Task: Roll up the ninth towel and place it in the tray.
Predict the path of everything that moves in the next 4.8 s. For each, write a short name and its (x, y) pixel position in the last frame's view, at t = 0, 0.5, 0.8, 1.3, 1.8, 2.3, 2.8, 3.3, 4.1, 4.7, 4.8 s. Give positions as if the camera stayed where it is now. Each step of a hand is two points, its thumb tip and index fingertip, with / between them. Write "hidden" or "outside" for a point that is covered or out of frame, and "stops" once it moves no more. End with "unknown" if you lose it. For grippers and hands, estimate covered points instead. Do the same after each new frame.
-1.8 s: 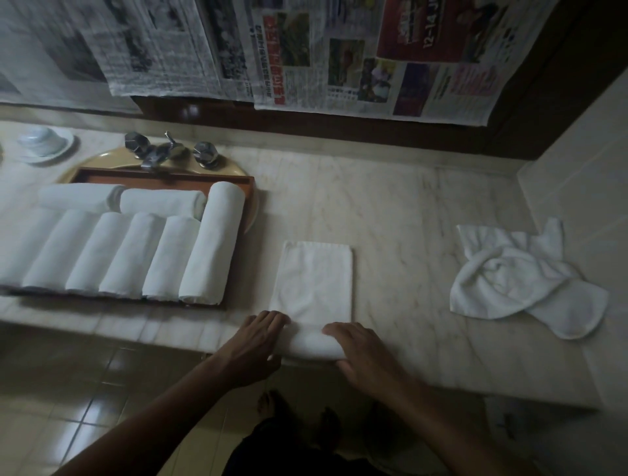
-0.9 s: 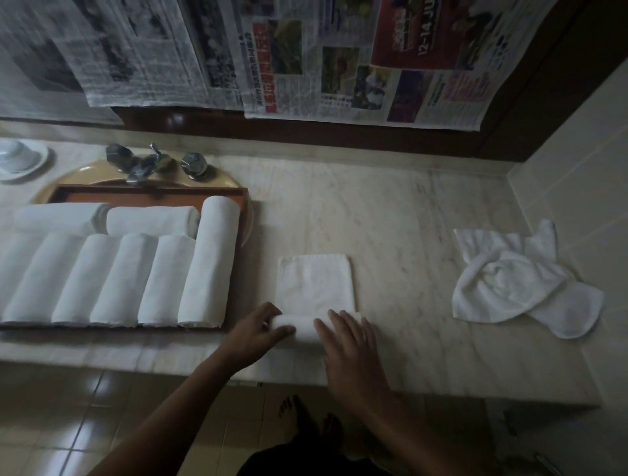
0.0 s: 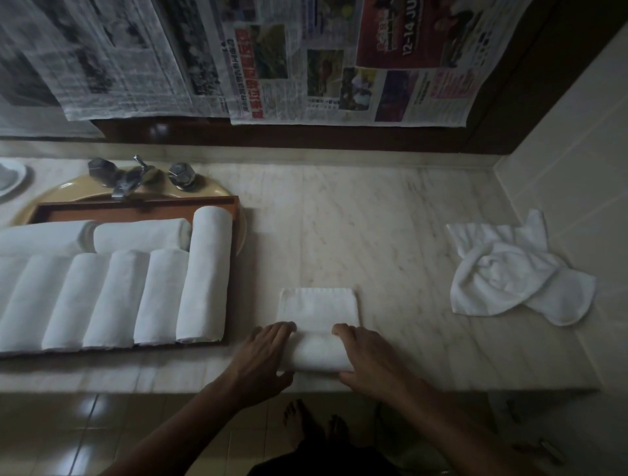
white hand towel: (318, 339) (318, 334) (316, 325) (311, 312) (308, 306) (291, 280) (178, 231) (64, 198) (92, 220) (97, 213) (97, 213)
left hand: (297, 374)/(296, 330) (301, 352)/(296, 329) (299, 333)/(293, 322) (296, 307)/(289, 299) (295, 291)/(290, 298) (256, 259)/(254, 257) (112, 211)/(115, 205) outside/(1, 172) (45, 193)/(38, 200) (5, 210)/(8, 209) (2, 222)/(13, 226)
right hand: (337, 372)/(334, 331) (333, 351)/(338, 324) (329, 348)/(328, 321) (332, 337)/(319, 286) (329, 329)/(324, 294) (311, 279)/(326, 241) (180, 218)/(192, 203) (49, 181)/(64, 170) (77, 195)/(87, 197) (92, 221)/(104, 216) (91, 233)/(103, 233)

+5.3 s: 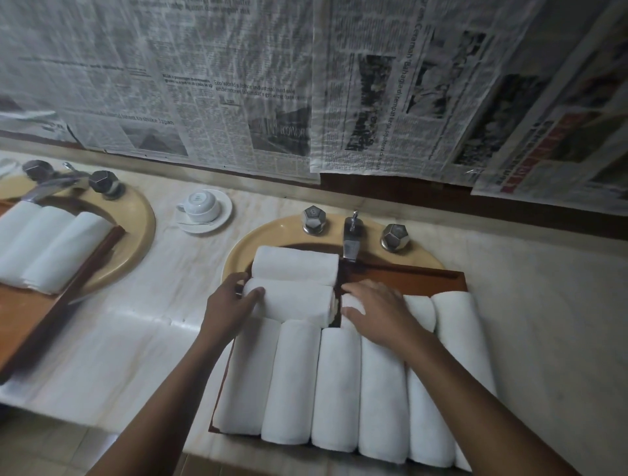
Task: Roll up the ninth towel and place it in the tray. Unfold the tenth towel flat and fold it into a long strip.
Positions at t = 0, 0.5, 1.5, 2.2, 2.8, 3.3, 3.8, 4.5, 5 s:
left hand: (263, 288)/(253, 278) (274, 299)/(261, 275) outside outside unknown
right hand: (343, 304)/(344, 284) (373, 311)/(379, 287) outside outside unknown

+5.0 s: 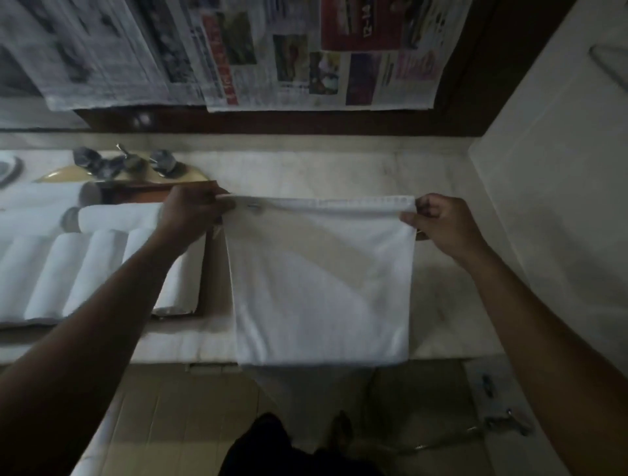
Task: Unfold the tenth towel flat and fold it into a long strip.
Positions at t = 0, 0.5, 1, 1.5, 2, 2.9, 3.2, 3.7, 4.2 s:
white hand towel: (319, 304) (321, 239) (320, 219) (319, 214) (319, 225) (319, 250) (315, 249) (316, 257) (320, 252)
left hand: (236, 202)/(230, 201) (247, 115)/(245, 116) (282, 162)/(276, 147) (281, 165)/(274, 146) (287, 196)/(279, 176) (273, 295)/(261, 272) (296, 315)/(288, 286) (299, 330)/(290, 306) (367, 254)/(356, 238)
right hand: (402, 216)/(407, 214) (388, 124)/(392, 126) (348, 161)/(362, 147) (365, 161)/(377, 152) (357, 193)/(371, 178) (382, 270)/(393, 254) (337, 302)/(342, 275) (344, 314)/(347, 297) (376, 201)/(375, 192)

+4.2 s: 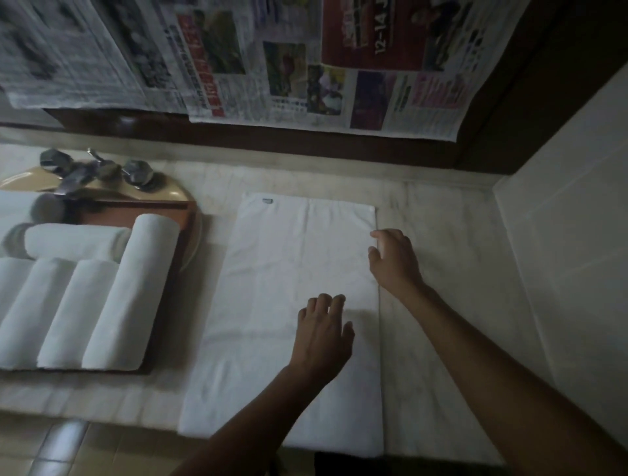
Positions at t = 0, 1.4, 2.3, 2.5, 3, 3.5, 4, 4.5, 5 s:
white hand towel: (296, 309) (306, 304) (277, 287) (274, 286) (274, 287) (274, 286) (280, 279) (275, 281) (271, 275)
left hand: (352, 319)/(343, 295) (382, 282)/(381, 287) (252, 270)/(246, 277) (248, 274)/(242, 281) (247, 273)/(240, 279) (240, 266)/(240, 272) (254, 277)/(257, 279) (234, 291)/(229, 295) (253, 291)/(257, 302)
right hand: (373, 249)/(374, 236) (392, 202)/(379, 194) (278, 194)/(282, 198) (279, 193)/(285, 197) (313, 202)/(322, 204) (318, 200)/(322, 194) (271, 219)/(268, 203) (273, 211)/(269, 195) (266, 241)/(259, 224)

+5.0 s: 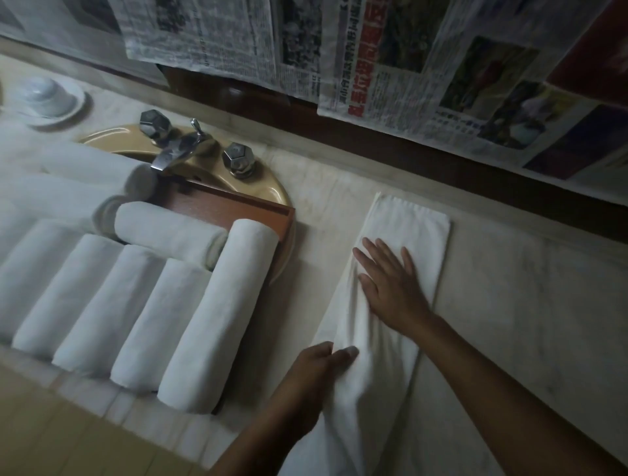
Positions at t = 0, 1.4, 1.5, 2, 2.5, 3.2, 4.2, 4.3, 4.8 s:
white hand towel: (373, 329) (366, 353) (365, 357) (370, 368) (368, 373) (360, 395) (359, 388) (359, 388) (361, 383)
left hand: (356, 351)/(353, 361) (295, 412)/(282, 423) (296, 413)/(284, 425) (314, 452)/(310, 444) (274, 453)/(270, 466) outside outside outside outside
right hand: (365, 275)/(359, 251) (356, 316)/(347, 295) (343, 341)/(332, 318) (340, 355)/(317, 340) (324, 391)/(310, 364) (319, 407)/(303, 375) stops

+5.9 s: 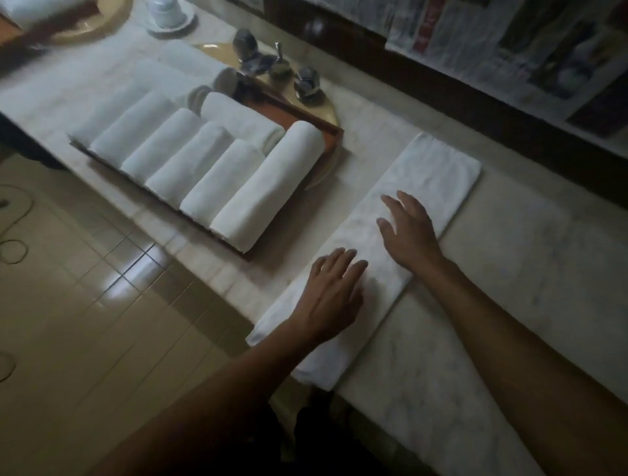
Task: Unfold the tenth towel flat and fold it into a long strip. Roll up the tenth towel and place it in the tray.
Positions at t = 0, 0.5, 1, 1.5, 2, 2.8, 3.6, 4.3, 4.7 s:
white hand towel: (373, 250) (382, 247) (382, 250) (383, 251) (382, 245) (374, 260) (370, 273) stops
left hand: (362, 289)/(364, 260) (371, 294)/(376, 253) (377, 308)/(384, 269) (373, 313)/(380, 273) (374, 311)/(382, 272) (315, 289)/(300, 286) (271, 362)/(281, 332) (262, 336)/(267, 337) (270, 356)/(266, 339)
right hand: (381, 220)/(386, 200) (414, 175)/(433, 160) (407, 184)/(421, 165) (402, 197)/(407, 179) (403, 255)/(421, 231) (362, 342)/(366, 354) (326, 402)/(327, 405) (323, 413)/(322, 414) (312, 393)/(323, 392)

